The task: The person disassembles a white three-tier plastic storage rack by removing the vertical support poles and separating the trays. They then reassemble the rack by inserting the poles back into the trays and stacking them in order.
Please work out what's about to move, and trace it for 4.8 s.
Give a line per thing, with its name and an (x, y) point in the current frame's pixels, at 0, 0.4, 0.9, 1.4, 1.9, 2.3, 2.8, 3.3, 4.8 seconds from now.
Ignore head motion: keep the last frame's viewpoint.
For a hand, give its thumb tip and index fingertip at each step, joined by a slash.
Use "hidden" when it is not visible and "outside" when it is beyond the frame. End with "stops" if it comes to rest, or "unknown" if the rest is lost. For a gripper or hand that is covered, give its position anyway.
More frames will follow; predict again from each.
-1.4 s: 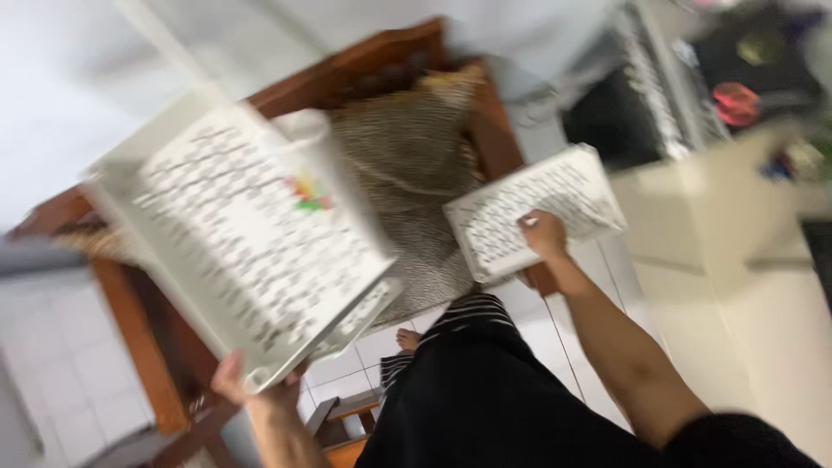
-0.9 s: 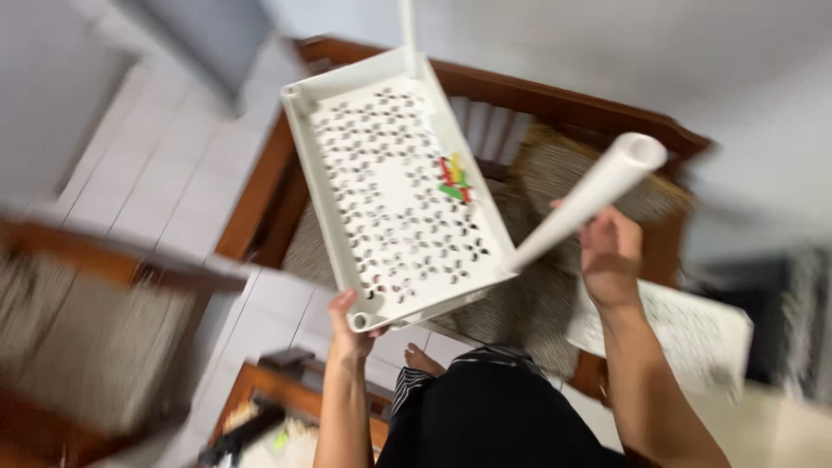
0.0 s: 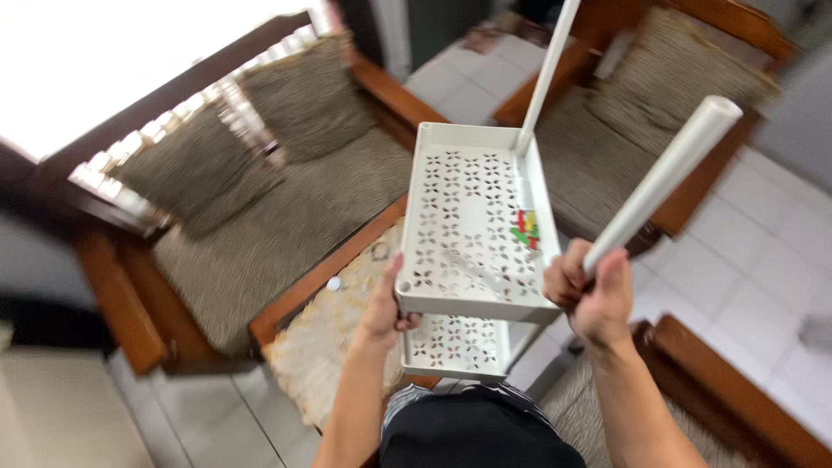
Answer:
white two-tier plastic rack: (471, 247) (397, 248) (314, 328) (249, 375) (212, 386) (157, 408) (160, 422) (188, 369) (490, 257)
white plastic support pole: (650, 195) (454, 111) (271, 199) (171, 253) (36, 300) (25, 297) (38, 277) (198, 241) (705, 306)
left hand: (391, 254)/(424, 276) (306, 290)/(329, 279) (384, 300)/(333, 312) (304, 321)/(269, 352) (232, 358)/(188, 394) (221, 359)/(186, 393) (217, 347)/(184, 376) (235, 369)/(200, 392) (469, 257)/(422, 267)
right hand: (623, 254)/(582, 284) (480, 157)/(471, 206) (301, 216)/(323, 260) (189, 240)/(227, 291) (59, 275)/(116, 332) (36, 268)/(106, 326) (48, 256)/(109, 308) (121, 207)/(173, 259) (687, 316)/(663, 328)

